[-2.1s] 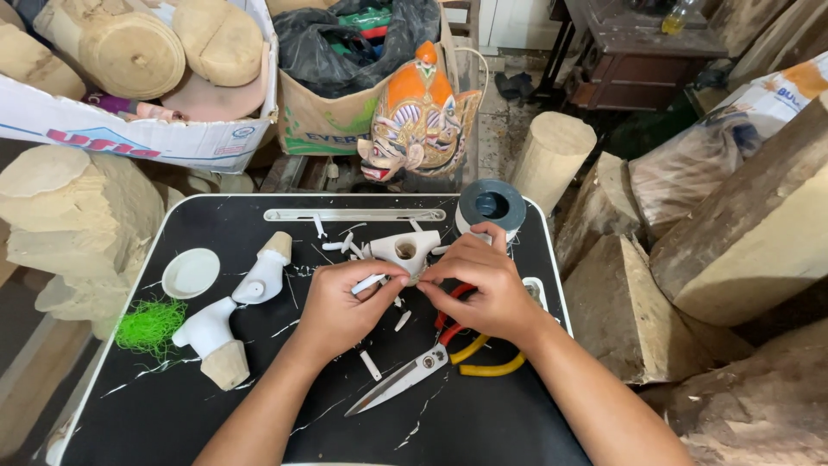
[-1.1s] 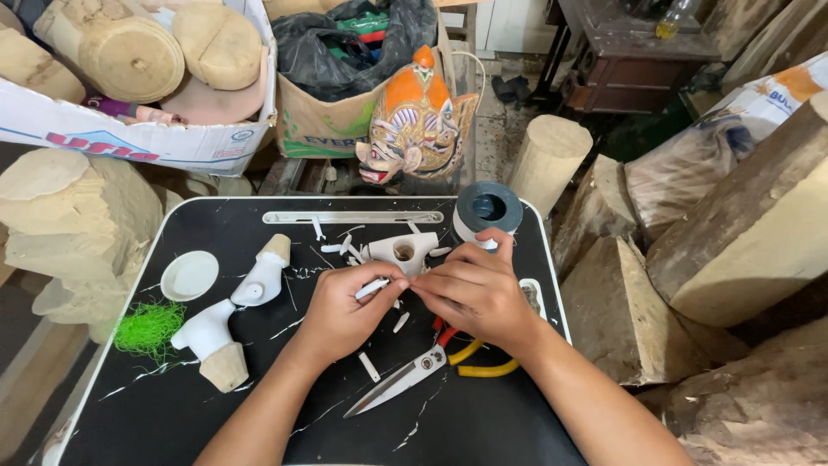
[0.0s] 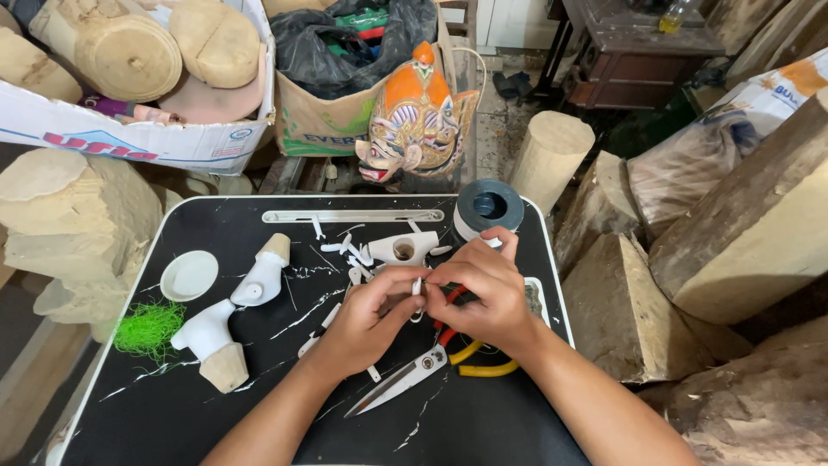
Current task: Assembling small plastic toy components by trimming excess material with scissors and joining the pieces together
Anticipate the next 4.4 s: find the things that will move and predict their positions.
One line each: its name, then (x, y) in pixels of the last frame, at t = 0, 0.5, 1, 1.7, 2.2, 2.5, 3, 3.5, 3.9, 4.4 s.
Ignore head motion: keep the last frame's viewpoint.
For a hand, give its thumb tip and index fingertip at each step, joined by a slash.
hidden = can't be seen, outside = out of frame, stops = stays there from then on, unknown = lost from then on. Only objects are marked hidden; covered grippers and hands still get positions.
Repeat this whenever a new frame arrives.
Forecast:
short white puppet arm segment: (417, 286) (417, 286) (414, 281) (416, 283) (419, 281) (412, 290) (413, 288) (424, 288) (433, 294) (433, 287)
left hand: (421, 299)/(432, 269) (422, 302)/(430, 268) (415, 296)/(410, 276) (421, 297)/(416, 281) (416, 291)/(414, 272) (410, 283)/(414, 275) (389, 272)/(395, 273) (386, 276)/(393, 279) (403, 282)/(405, 282) (409, 286)/(408, 282)
right hand: (425, 276)/(432, 281) (424, 278)/(428, 283) (423, 276)/(421, 274) (420, 284)/(423, 274) (421, 284)/(423, 272) (416, 291)/(417, 276) (413, 292)/(415, 278) (420, 293)/(421, 278) (431, 276)/(424, 275) (417, 294)/(416, 277)

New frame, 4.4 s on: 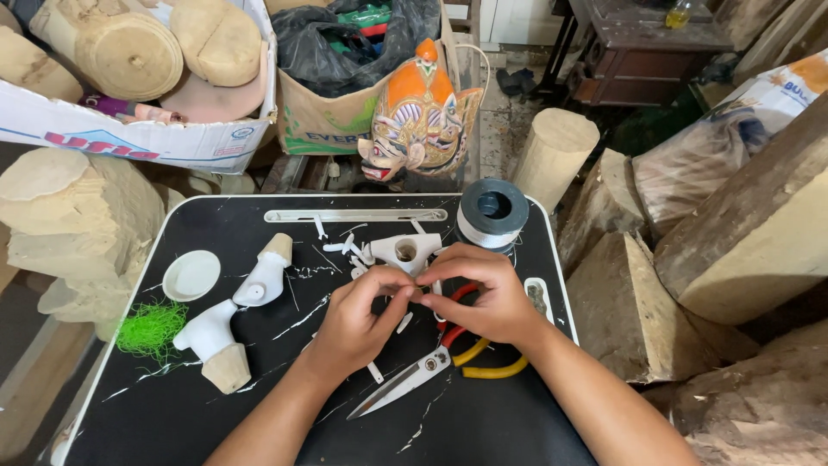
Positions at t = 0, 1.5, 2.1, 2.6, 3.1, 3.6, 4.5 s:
white oval puppet limb piece: (404, 322) (404, 322) (403, 334) (337, 288) (384, 311) hidden hidden
left hand: (411, 287)/(411, 283) (381, 308)/(400, 303) (397, 329)/(410, 321) (373, 306)/(378, 294) (396, 326)/(400, 318) (388, 326)/(403, 319) (352, 350)/(376, 348)
right hand: (420, 295)/(419, 279) (425, 283)/(427, 279) stops

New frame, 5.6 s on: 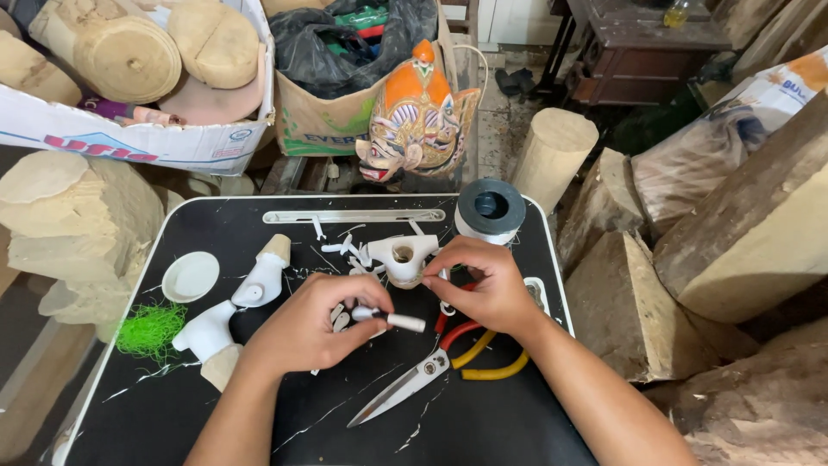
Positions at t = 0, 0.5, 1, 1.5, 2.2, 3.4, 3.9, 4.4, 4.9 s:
white puppet torso with neck hole: (404, 258) (404, 258) (404, 258) (404, 258) (404, 258) (404, 258) (404, 258) (404, 258) (377, 252)
long white puppet arm segment: (405, 322) (391, 276) (394, 274) (406, 277) (413, 278) (410, 272) (412, 274) (408, 283) (413, 284)
left hand: (380, 324)/(397, 311) (385, 286)/(396, 268) (388, 283)/(405, 260) (413, 288)/(406, 264) (420, 285)/(414, 270) (416, 275)/(414, 266) (417, 279)/(415, 273) (415, 293)/(411, 267) (409, 278)/(411, 277)
right hand: (424, 278)/(424, 272) (422, 276)/(426, 271) (426, 277)/(430, 272) (429, 275)/(431, 272) (426, 270)/(430, 264) (422, 275)/(421, 256) (420, 275)/(416, 242) (410, 287)/(407, 271) (413, 288)/(412, 275)

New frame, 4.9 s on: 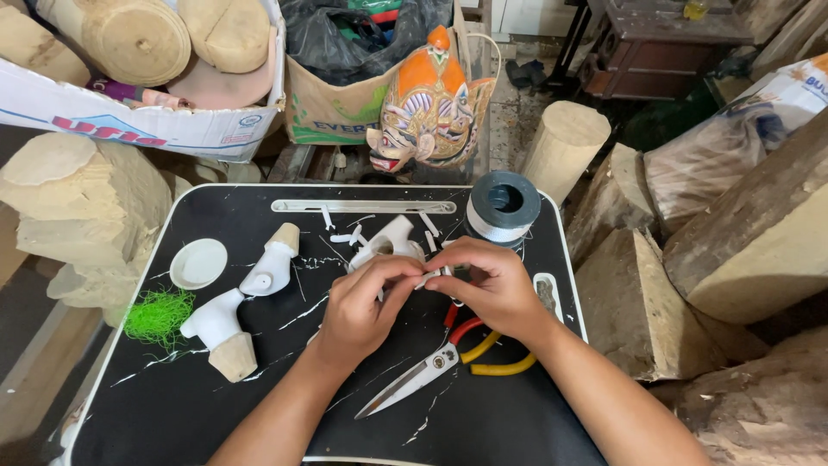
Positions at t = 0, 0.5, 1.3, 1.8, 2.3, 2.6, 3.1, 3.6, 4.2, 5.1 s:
white puppet torso with neck hole: (391, 243) (329, 274) stops
short white puppet arm segment: (446, 271) (447, 269) (448, 269) (458, 255) (449, 263) (450, 266) (443, 275) (440, 278) (428, 267) (430, 272)
long white puppet arm segment: (428, 277) (428, 276) (432, 271) (438, 262) (430, 268) (433, 268) (422, 280) (419, 283) (410, 275) (417, 268)
left hand: (423, 271)/(425, 270) (414, 271)/(416, 270) (424, 274)/(424, 274) (433, 299)/(433, 248) (413, 276)/(415, 230) (426, 273)/(426, 256) (444, 304)/(427, 247) (433, 294)/(434, 273) (433, 281)/(437, 262) (423, 276)/(434, 249)
right hand: (425, 281)/(425, 267) (426, 279)/(426, 266) (426, 279)/(426, 265) (441, 261)/(440, 246) (429, 272)/(428, 257) (430, 274)/(429, 259) (422, 285)/(423, 268) (419, 287)/(422, 265) (433, 268)/(429, 253) (432, 268)/(434, 255)

